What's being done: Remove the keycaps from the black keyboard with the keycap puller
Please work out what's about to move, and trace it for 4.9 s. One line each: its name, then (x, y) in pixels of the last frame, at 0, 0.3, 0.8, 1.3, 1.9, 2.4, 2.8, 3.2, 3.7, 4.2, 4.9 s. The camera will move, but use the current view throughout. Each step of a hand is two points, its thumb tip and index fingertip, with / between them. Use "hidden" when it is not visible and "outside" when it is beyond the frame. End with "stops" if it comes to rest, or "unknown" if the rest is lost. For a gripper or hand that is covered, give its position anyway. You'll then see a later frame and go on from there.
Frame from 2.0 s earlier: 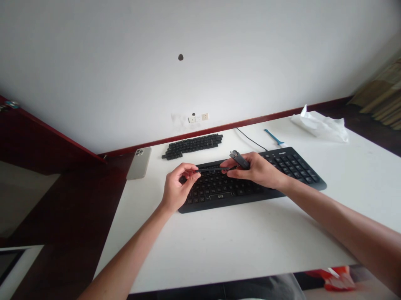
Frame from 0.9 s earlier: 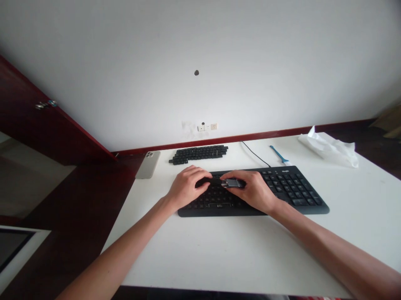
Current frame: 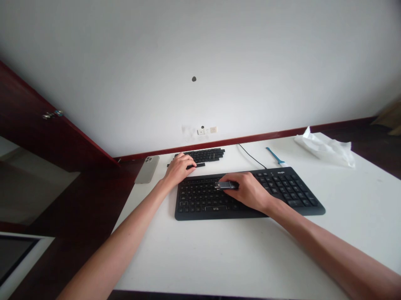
dark grey keycap puller: (228, 186) (228, 185) (229, 185) (231, 182) (252, 164) (258, 163) (263, 168) (275, 184) (268, 185) (267, 189) (241, 191)
left hand: (195, 167)/(196, 168) (196, 167)/(196, 168) (196, 165)/(196, 167) (200, 164)/(201, 160) (231, 191)/(231, 183) (243, 214)/(238, 205) (241, 211)/(238, 205) (240, 210)/(236, 207) stops
right hand: (227, 188)/(219, 185) (227, 188)/(220, 186) (228, 188)/(220, 185) (231, 184)/(223, 180) (237, 164)/(248, 179) (242, 161)/(255, 177) (241, 162)/(257, 183) (257, 174)/(268, 194) (247, 177)/(258, 197) (245, 182)/(257, 200) (223, 185)/(236, 203)

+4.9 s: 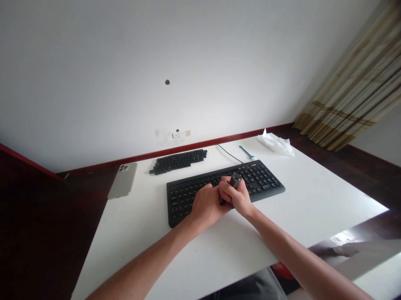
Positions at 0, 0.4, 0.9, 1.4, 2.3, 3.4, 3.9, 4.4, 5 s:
dark grey keycap puller: (234, 183) (231, 179) (217, 192) (225, 194) (226, 189) (226, 197) (235, 178) (242, 169) (240, 164)
small black keycap: hidden hidden hidden hidden hidden hidden hidden (220, 197) (196, 153)
left hand: (228, 202)/(225, 202) (227, 201)/(225, 198) (227, 200)/(225, 196) (224, 202)/(222, 203) (228, 202)/(226, 181) (228, 204)/(236, 190) (231, 203)/(233, 188) (230, 203)/(228, 199) (199, 159)/(199, 156)
right hand: (218, 182)/(230, 196) (217, 179)/(229, 191) (227, 195)/(227, 189) (222, 198)/(225, 199) (219, 197)/(228, 201) (217, 199)/(216, 197) (222, 179)/(232, 190) (228, 171)/(240, 182) (229, 168)/(241, 178)

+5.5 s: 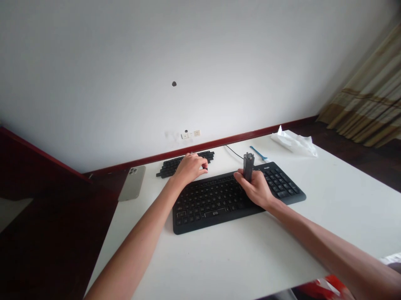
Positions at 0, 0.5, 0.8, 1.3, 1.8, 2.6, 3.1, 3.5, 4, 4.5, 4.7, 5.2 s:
dark grey keycap puller: (248, 169) (249, 170) (248, 169) (247, 169) (247, 169) (263, 159) (259, 157) (252, 151) (265, 153) (265, 174) (265, 176) (256, 181)
left hand: (207, 171)/(206, 170) (207, 174)/(205, 171) (205, 176)/(204, 171) (202, 174)/(201, 169) (201, 173)/(199, 168) (233, 191)/(231, 177) (248, 209)/(240, 178) (245, 203)/(240, 180) (239, 196)/(237, 182) (246, 211)/(239, 202) (244, 208)/(241, 204) (243, 207)/(241, 205)
right hand: (235, 172)/(249, 183) (235, 173)/(249, 184) (235, 173)/(249, 184) (234, 174)/(249, 184) (234, 174)/(248, 184) (251, 163)/(246, 166) (250, 166)/(251, 164) (246, 154)/(237, 164) (248, 157)/(250, 160) (246, 177)/(241, 178) (246, 184)/(248, 190) (245, 194)/(251, 198)

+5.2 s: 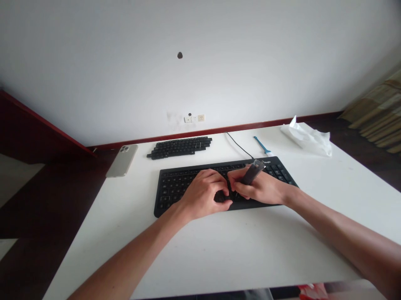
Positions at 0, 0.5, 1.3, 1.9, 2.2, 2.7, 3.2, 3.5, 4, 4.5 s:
dark grey keycap puller: (250, 175) (247, 175) (246, 180) (243, 184) (245, 188) (246, 190) (258, 167) (263, 164) (260, 164) (257, 167)
small black keycap: hidden hidden hidden hidden hidden hidden hidden (228, 186) (193, 162) (193, 157)
left hand: (229, 200)/(228, 198) (230, 201)/(229, 196) (230, 202)/(232, 194) (240, 203)/(245, 179) (238, 203)/(240, 180) (237, 203)/(240, 182) (239, 202)/(242, 181) (233, 192)/(235, 180) (199, 163)/(198, 164) (192, 159)/(199, 155)
right hand: (234, 188)/(240, 193) (234, 190)/(241, 200) (229, 191)/(238, 201) (222, 186)/(228, 196) (225, 188)/(235, 198) (224, 189)/(233, 200) (234, 165)/(242, 181) (238, 160)/(248, 179) (238, 159)/(249, 175) (235, 162)/(251, 174)

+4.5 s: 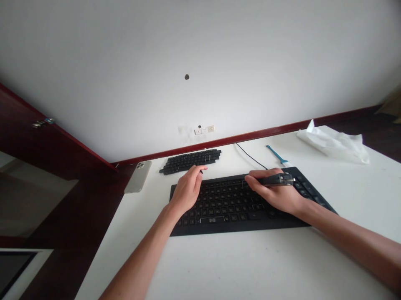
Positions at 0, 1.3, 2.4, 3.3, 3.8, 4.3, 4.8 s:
dark grey keycap puller: (271, 181) (266, 183) (267, 182) (286, 184) (285, 172) (268, 183) (270, 189)
small black keycap: (202, 172) (213, 173) (205, 164) stops
left hand: (201, 174)/(208, 169) (211, 174)/(212, 174) (206, 167)/(207, 167) (248, 200)/(240, 187) (250, 203)/(242, 188) (256, 223)/(252, 214) (255, 218)/(254, 214)
right hand: (246, 177)/(265, 189) (245, 179)/(261, 190) (245, 178)/(262, 189) (253, 180)/(257, 190) (258, 170)/(259, 188) (250, 196)/(260, 206) (258, 204)/(280, 216)

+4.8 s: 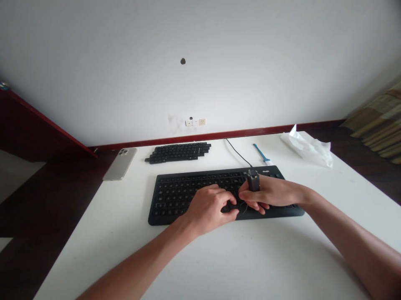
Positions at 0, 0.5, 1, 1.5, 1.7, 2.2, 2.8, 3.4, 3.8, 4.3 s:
dark grey keycap puller: (253, 184) (249, 193) (240, 184) (249, 184) (251, 188) (252, 186) (245, 189) (246, 188) (248, 187) (272, 159)
left hand: (236, 210)/(236, 206) (236, 210)/(236, 206) (237, 211)/(236, 205) (238, 208)/(241, 206) (237, 207)/(236, 208) (236, 208)/(236, 206) (244, 209)/(246, 192) (242, 207)/(248, 186) (243, 206)/(247, 184) (250, 208)/(246, 183)
right hand: (241, 197)/(258, 209) (243, 206)/(264, 210) (235, 195)/(248, 206) (233, 196)/(247, 205) (234, 200)/(247, 205) (235, 197)/(243, 208) (231, 195)/(246, 201) (231, 193)/(242, 200) (232, 194)/(246, 201) (254, 156)/(260, 175)

